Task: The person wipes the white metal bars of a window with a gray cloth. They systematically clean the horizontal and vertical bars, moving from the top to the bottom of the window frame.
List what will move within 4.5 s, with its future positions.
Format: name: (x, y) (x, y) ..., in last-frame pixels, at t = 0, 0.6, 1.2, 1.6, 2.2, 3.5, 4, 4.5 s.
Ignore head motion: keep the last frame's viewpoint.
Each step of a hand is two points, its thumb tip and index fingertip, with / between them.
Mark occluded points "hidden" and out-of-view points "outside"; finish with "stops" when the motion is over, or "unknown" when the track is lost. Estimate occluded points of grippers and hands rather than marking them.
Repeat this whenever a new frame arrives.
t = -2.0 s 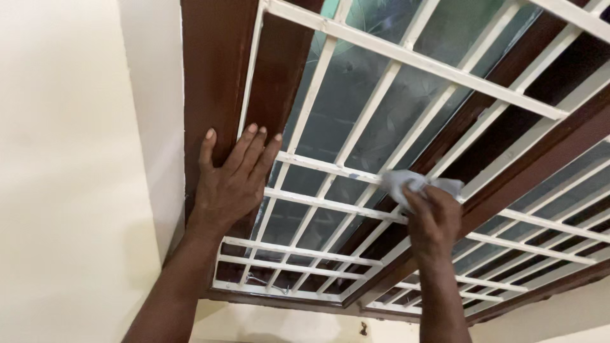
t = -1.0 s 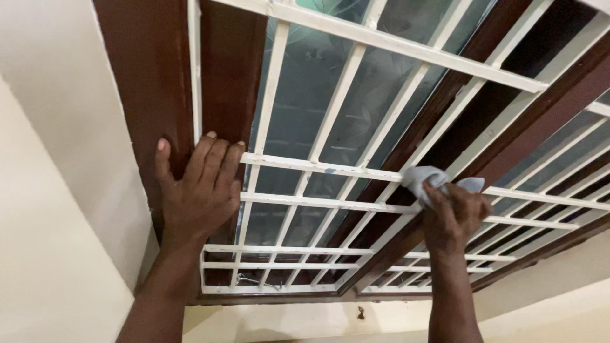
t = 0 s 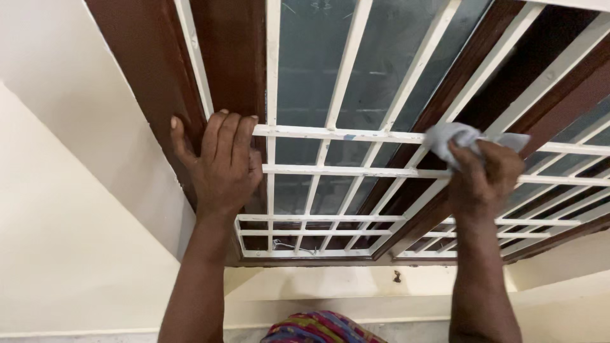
gray cloth: (457, 142) (289, 178) (409, 176) (281, 168) (425, 179) (331, 221) (275, 219) (359, 224)
left hand: (242, 143)/(251, 119) (237, 146)/(252, 120) (261, 147)/(250, 123) (256, 162)/(249, 121) (271, 168)/(250, 128) (281, 164)/(253, 121) (269, 226)/(260, 215) (264, 228)/(253, 218)
right hand: (452, 139)/(452, 147) (301, 191)/(285, 188) (410, 179)/(403, 171) (290, 189)/(280, 169) (423, 188)/(427, 186) (343, 235)/(331, 225) (287, 238)/(273, 226) (366, 235)/(356, 224)

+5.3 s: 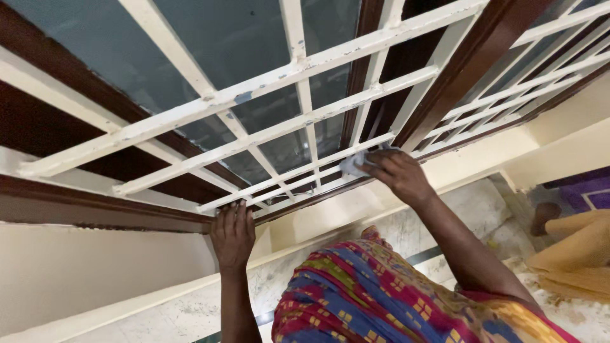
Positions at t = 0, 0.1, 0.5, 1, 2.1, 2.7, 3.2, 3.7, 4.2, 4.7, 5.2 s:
gray cloth: (356, 165) (361, 162) (257, 206) (359, 163) (321, 157) (360, 100) (182, 167) (454, 65) (203, 95) (323, 55) (292, 123)
left hand: (247, 211)/(241, 203) (242, 211)/(240, 200) (238, 216)/(238, 201) (236, 218)/(239, 199) (223, 200)/(218, 191) (177, 185)/(153, 171) (151, 176)/(143, 162) (157, 189)/(145, 163) (81, 171)/(77, 149) (82, 171)/(77, 149) (87, 171)/(75, 146)
right hand: (374, 173)/(357, 163) (384, 174)/(367, 162) (283, 215)/(264, 208) (376, 173)/(359, 165) (337, 175)/(325, 170) (373, 113)/(357, 113) (222, 178)/(186, 179) (436, 82)/(442, 83) (239, 109)/(191, 110) (337, 72)/(320, 69) (309, 131)/(286, 137)

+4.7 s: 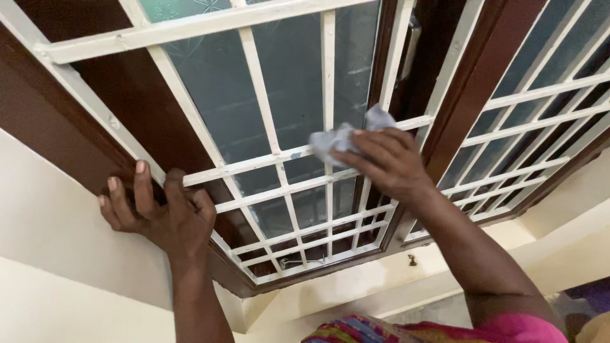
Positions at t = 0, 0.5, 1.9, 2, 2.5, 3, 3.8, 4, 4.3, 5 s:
gray cloth: (341, 142) (316, 185) (216, 168) (207, 172) (428, 132) (232, 203) (411, 120) (322, 141) (210, 171) (361, 174)
left hand: (176, 199)/(181, 183) (181, 199)/(182, 181) (183, 195)/(182, 170) (182, 194)/(181, 173) (186, 200)/(186, 183) (189, 191)/(186, 174) (192, 190)/(187, 175) (194, 190)/(188, 174) (192, 200)/(185, 176) (192, 196)/(186, 176)
right hand: (350, 154)/(339, 149) (328, 193)/(312, 194) (242, 182)/(210, 176) (237, 181)/(204, 179) (419, 143)/(426, 143) (249, 219)/(227, 213) (411, 131)/(412, 127) (331, 155)/(319, 151) (237, 186)/(204, 176) (361, 185)/(359, 184)

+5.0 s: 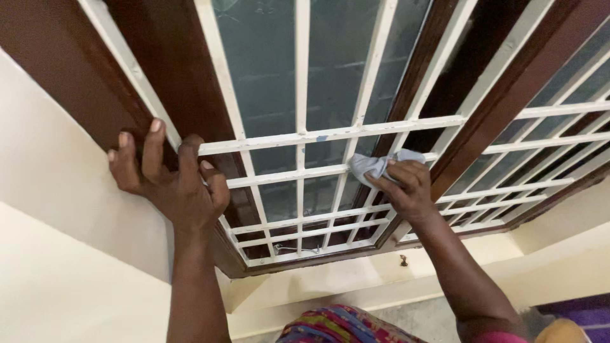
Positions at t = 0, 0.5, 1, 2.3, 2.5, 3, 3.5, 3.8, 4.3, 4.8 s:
gray cloth: (374, 168) (238, 178) (409, 169) (383, 172) (363, 202) (334, 204) (336, 192) (326, 192) (302, 193) (274, 203)
left hand: (200, 168)/(197, 146) (196, 167)/(198, 142) (213, 178)/(209, 150) (250, 189)/(240, 173) (255, 191)/(243, 174) (252, 190)/(239, 172) (252, 189)/(240, 170) (252, 190)/(240, 171) (250, 194)/(241, 171) (247, 200)/(241, 169)
right hand: (371, 180)/(370, 178) (255, 197)/(231, 188) (404, 177)/(406, 179) (389, 181)/(386, 173) (371, 214)/(365, 198) (342, 221)/(333, 207) (340, 204)/(335, 190) (331, 208)/(322, 190) (320, 208)/(305, 193) (293, 224)/(275, 201)

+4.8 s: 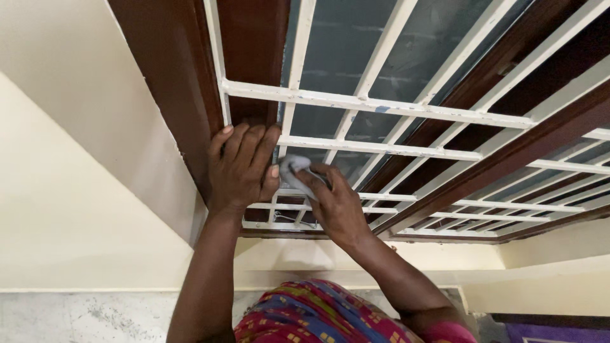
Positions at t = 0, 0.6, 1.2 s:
gray cloth: (296, 171) (286, 161) (274, 141)
left hand: (275, 162)/(273, 126) (271, 163)/(274, 126) (261, 155)/(247, 123)
right hand: (310, 197)/(299, 169) (303, 181)/(289, 164) (295, 167)/(276, 145)

